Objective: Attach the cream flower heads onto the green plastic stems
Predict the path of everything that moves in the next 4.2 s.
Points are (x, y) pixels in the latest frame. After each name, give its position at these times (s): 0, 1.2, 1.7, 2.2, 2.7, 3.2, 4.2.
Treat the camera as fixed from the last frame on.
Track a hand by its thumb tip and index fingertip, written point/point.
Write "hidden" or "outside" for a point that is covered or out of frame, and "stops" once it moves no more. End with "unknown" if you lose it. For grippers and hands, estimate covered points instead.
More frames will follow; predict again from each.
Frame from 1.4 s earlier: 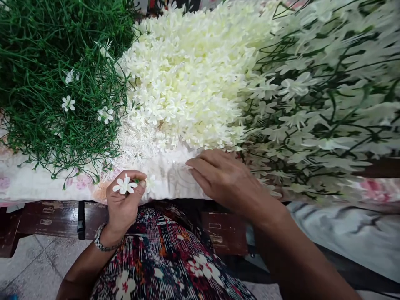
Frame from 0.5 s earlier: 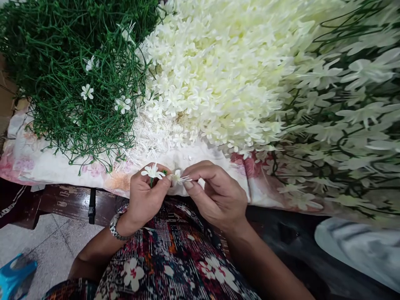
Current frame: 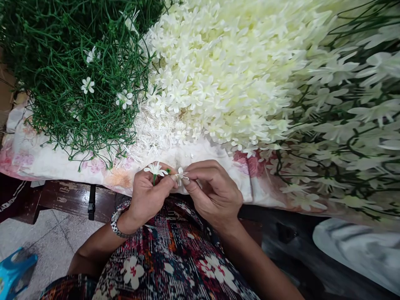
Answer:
green plastic stem with cream flower: (159, 172) (163, 182) (171, 191) (176, 200) (175, 198) (170, 189) (169, 183)
small cream flower head with stamens: (181, 176) (187, 184) (200, 196) (191, 197) (187, 196) (184, 190) (179, 179)
left hand: (177, 176)/(175, 184) (182, 185)/(184, 187) (177, 190)/(193, 185) (173, 197)/(192, 189) (172, 194)/(184, 197) (171, 189)/(177, 198) (168, 183)/(174, 193)
right hand: (185, 180)/(185, 178) (188, 187)/(189, 175) (199, 193)/(197, 191) (196, 196)/(193, 193) (193, 195)/(187, 193) (188, 189)/(185, 178) (184, 180)/(179, 181)

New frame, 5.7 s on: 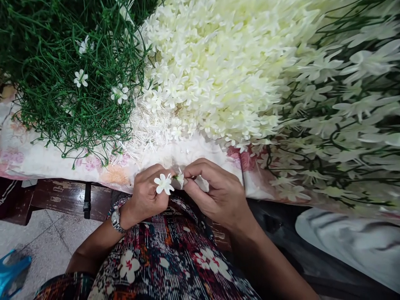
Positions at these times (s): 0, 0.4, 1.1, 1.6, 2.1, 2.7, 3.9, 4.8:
green plastic stem with cream flower: (166, 182) (167, 185) (171, 183) (172, 184) (176, 185) (161, 179) (173, 175) (174, 173)
left hand: (164, 183)/(178, 182) (164, 181)/(176, 180) (165, 182)/(175, 182) (165, 182)/(174, 184) (167, 183)/(177, 183) (165, 180)/(166, 190) (162, 181)/(162, 186) unknown
right hand: (187, 180)/(183, 179) (185, 181)/(182, 181) (183, 180)/(181, 180) (183, 181)/(181, 183) (184, 180)/(181, 182) (185, 182)/(180, 176) (187, 174)/(187, 185) (185, 174)/(188, 188)

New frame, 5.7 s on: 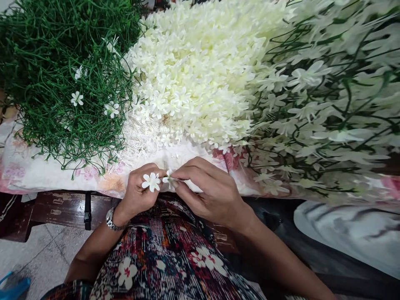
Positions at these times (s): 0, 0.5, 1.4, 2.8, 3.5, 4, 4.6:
green plastic stem with cream flower: (154, 181) (160, 186) (162, 189) (149, 181) (152, 184) (157, 184) (162, 186)
small cream flower head with stamens: (169, 178) (173, 183) (172, 187) (164, 177) stops
left hand: (164, 180)/(166, 188) (164, 185)/(171, 188) (161, 186)/(167, 191) (159, 180)/(164, 185) (155, 181)/(166, 177) (156, 182)/(165, 182) (160, 182)/(168, 183)
right hand: (178, 183)/(173, 181) (179, 182)/(170, 176) (174, 184)/(173, 184) (173, 181)/(169, 178) stops

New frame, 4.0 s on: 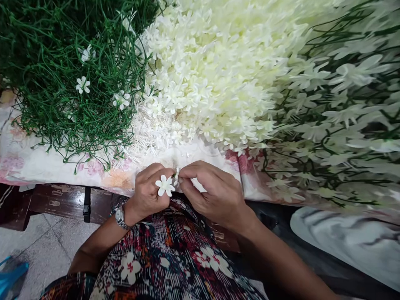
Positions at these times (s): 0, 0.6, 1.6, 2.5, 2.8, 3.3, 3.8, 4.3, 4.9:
green plastic stem with cream flower: (166, 184) (172, 186) (153, 176) (163, 179) (164, 178) (166, 174) (171, 175) (173, 176) (162, 174)
left hand: (165, 181)/(175, 182) (169, 182)/(178, 184) (167, 177)/(166, 189) (175, 183)/(172, 195) (176, 181)/(181, 187) (174, 179)/(169, 190) (173, 180)/(170, 192) (172, 179)/(171, 191) (176, 182)/(169, 189)
right hand: (186, 178)/(180, 181) (185, 178)/(179, 181) (199, 183)/(196, 175) (190, 186)/(186, 188) (191, 181)/(188, 182) (190, 181)/(184, 182) (189, 181)/(182, 183) (188, 181)/(181, 182) (188, 187)/(183, 186)

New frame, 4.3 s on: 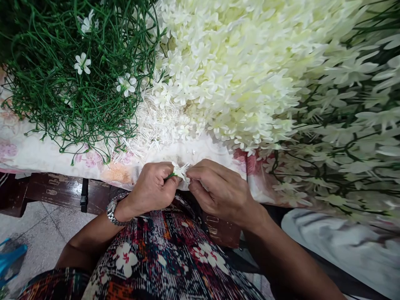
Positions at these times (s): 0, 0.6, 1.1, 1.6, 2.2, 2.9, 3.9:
green plastic stem with cream flower: (177, 172) (166, 170) (169, 173) (169, 172) (158, 169) (157, 174) (157, 173)
left hand: (175, 176)/(174, 188) (180, 179)/(172, 186) (176, 183)/(173, 191) (173, 179)/(171, 188) (186, 180)/(173, 183) (177, 177)/(178, 180) (179, 173)/(181, 180)

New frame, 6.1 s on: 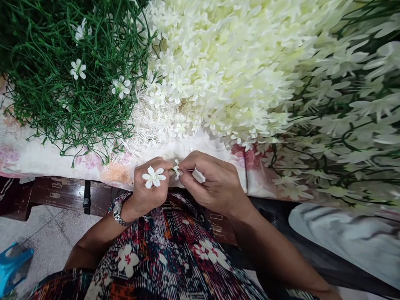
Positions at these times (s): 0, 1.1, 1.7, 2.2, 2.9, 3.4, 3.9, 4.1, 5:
green plastic stem with cream flower: (156, 176) (148, 171) (155, 167) (158, 167) (157, 172) (347, 125) hidden hidden hidden
small cream flower head with stamens: (177, 169) (177, 173) (179, 169) (180, 170) (185, 184) hidden hidden hidden hidden
left hand: (170, 171)/(176, 175) (181, 175)/(171, 181) (179, 172)/(174, 179) (181, 172)/(174, 181) (182, 175)/(177, 186) (186, 192)/(198, 174) (174, 189)/(190, 184) (158, 178)/(172, 173) (132, 158)/(138, 153)
right hand: (184, 170)/(181, 175) (185, 178)/(180, 180) (187, 175)/(182, 179) (188, 175)/(182, 182) (188, 183)/(176, 169) unknown

